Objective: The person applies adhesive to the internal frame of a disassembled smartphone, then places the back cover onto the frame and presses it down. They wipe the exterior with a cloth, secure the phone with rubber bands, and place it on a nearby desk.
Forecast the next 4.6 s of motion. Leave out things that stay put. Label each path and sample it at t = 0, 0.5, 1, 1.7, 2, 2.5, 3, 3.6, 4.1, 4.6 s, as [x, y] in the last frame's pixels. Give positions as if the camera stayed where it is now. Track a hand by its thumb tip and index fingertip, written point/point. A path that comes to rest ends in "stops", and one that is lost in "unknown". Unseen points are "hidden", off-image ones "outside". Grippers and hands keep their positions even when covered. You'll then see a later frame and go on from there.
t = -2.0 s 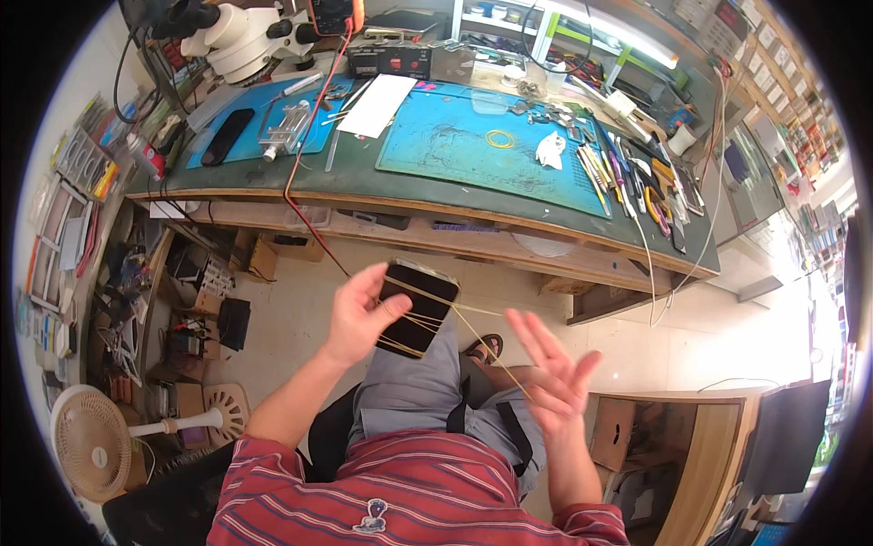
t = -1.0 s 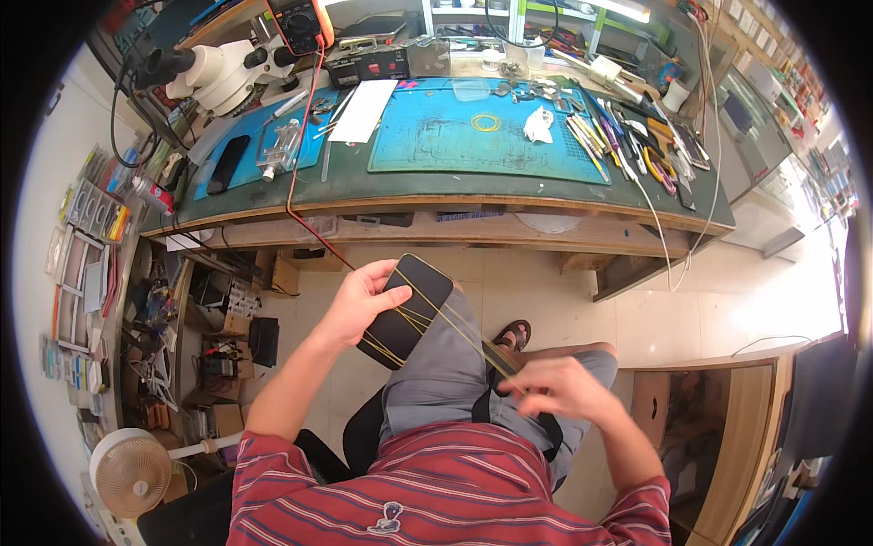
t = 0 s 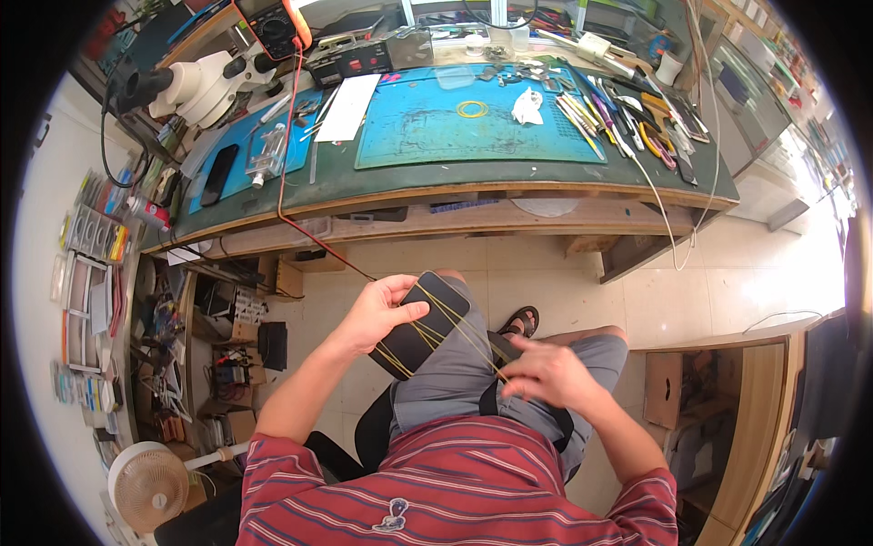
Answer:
white smartphone with black screen: [419, 325] [432, 332] [415, 318] [441, 325] [431, 320] [425, 342] [435, 329] [441, 333] [435, 302] [423, 311]
yellow rubber band: [457, 321] [474, 341] [467, 327] [455, 304] [453, 299] [465, 336] hidden hidden hidden [406, 270]
left hand: [423, 303]/[428, 282] [452, 351]/[464, 337] [440, 326]/[446, 313] [448, 319]/[443, 298] [438, 306]/[435, 284] [438, 322]/[442, 299] [454, 345]/[466, 331] [452, 352]/[467, 325] [403, 315]/[404, 248] [356, 287]/[436, 265]
right hand: [510, 379]/[500, 370] [468, 311]/[459, 324] [498, 311]/[483, 319] [465, 318]/[472, 315] [481, 346]/[485, 346] [505, 403]/[493, 391] [502, 307]/[475, 312] [468, 355]/[468, 326] [483, 347]/[477, 323] [465, 350]/[449, 334]

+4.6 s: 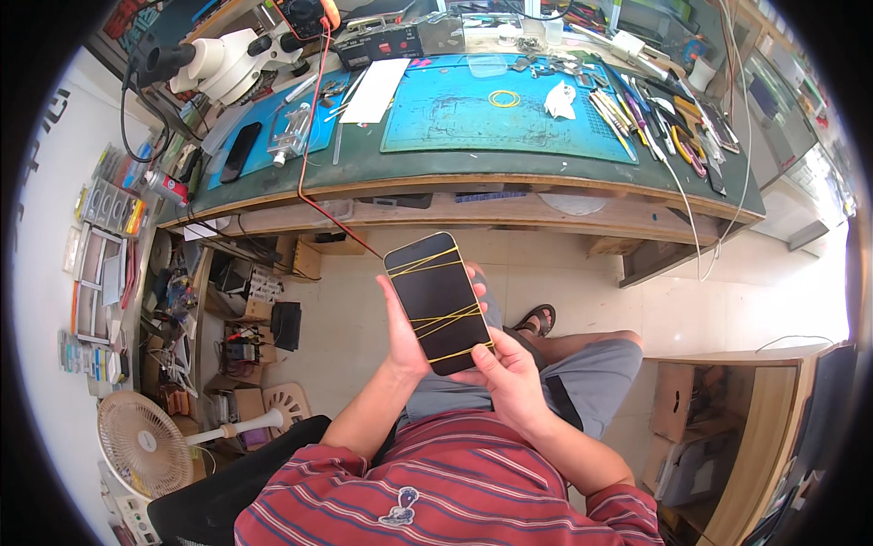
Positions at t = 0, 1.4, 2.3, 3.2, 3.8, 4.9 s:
white smartphone with black screen: [438, 303] [471, 321] [485, 323] [516, 313] [630, 344] [839, 355]
yellow rubber band: [423, 261] [471, 278] [487, 282] [520, 271] [641, 312] [846, 332]
left hand: [370, 275]/[454, 257] [419, 273]/[491, 280] [433, 275]/[500, 278] [471, 260]/[543, 279] [639, 282]/[650, 312] unknown
right hand: [478, 346]/[463, 329] [501, 356]/[507, 306] [468, 378]/[474, 327] [572, 348]/[576, 315] [638, 370]/[622, 359] [832, 395]/[820, 388]

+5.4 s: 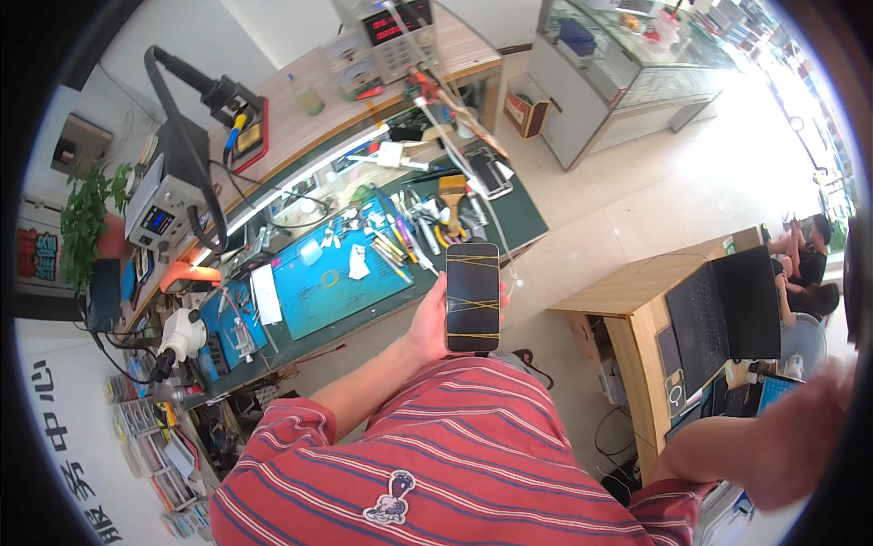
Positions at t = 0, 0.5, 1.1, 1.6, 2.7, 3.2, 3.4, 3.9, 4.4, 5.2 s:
white smartphone with black screen: [472, 298] [403, 298] [406, 311] [479, 295] [661, 317] [662, 301] [667, 300] [675, 308] hidden hidden
yellow rubber band: [472, 261] [397, 265] [395, 280] [479, 263] [665, 293] [653, 284] [658, 283] [670, 289] hidden hidden
left hand: [445, 269]/[494, 272] [372, 280]/[415, 273] [365, 303]/[408, 291] [468, 331]/[478, 329] [547, 336]/[552, 342] [575, 342]/[572, 332] [528, 356]/[530, 340] [564, 350]/[560, 341] [443, 373]/[441, 379] [379, 386]/[371, 377]

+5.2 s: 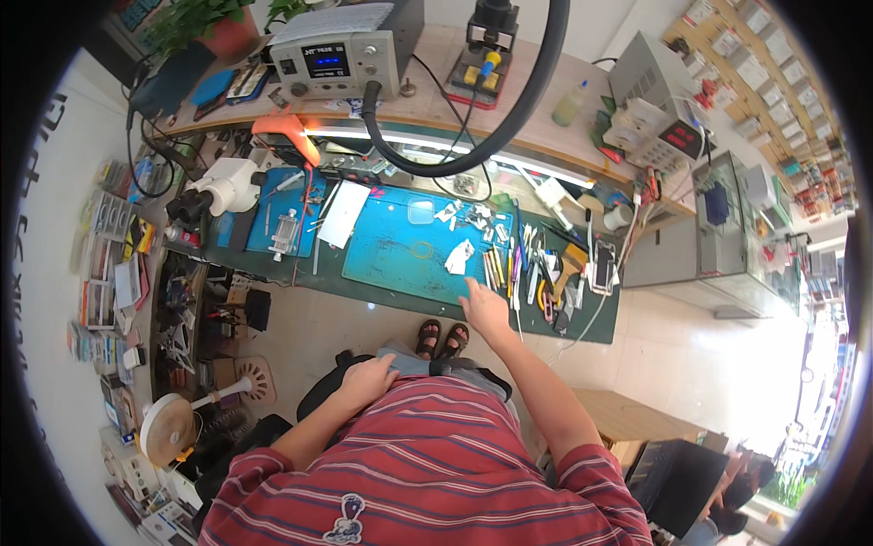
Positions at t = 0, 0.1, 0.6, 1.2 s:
crumpled white cloth: [460, 257] [453, 257] [536, 229] [536, 234]
left hand: [396, 376]/[390, 361] [385, 376]/[378, 360] [378, 370]/[370, 356] [333, 336]/[331, 319]
right hand: [459, 302]/[467, 284] [445, 278]/[455, 260] [514, 247]/[523, 234] [469, 254]/[494, 226]

